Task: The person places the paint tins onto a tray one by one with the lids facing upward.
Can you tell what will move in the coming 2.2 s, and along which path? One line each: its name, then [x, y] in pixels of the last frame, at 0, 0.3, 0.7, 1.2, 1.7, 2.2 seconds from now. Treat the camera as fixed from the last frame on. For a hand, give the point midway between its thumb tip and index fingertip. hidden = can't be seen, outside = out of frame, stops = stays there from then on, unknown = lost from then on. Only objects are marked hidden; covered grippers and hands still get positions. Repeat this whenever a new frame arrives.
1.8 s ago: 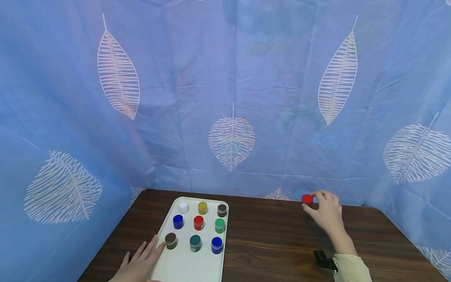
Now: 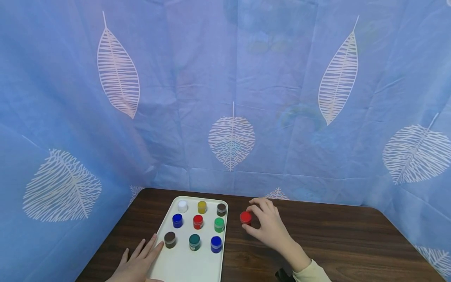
red paint tin: [245, 218] [230, 229] [212, 251] [196, 264] [190, 268] [188, 266]
right hand: [249, 220] [233, 231] [216, 251] [198, 266] [193, 268] [194, 258]

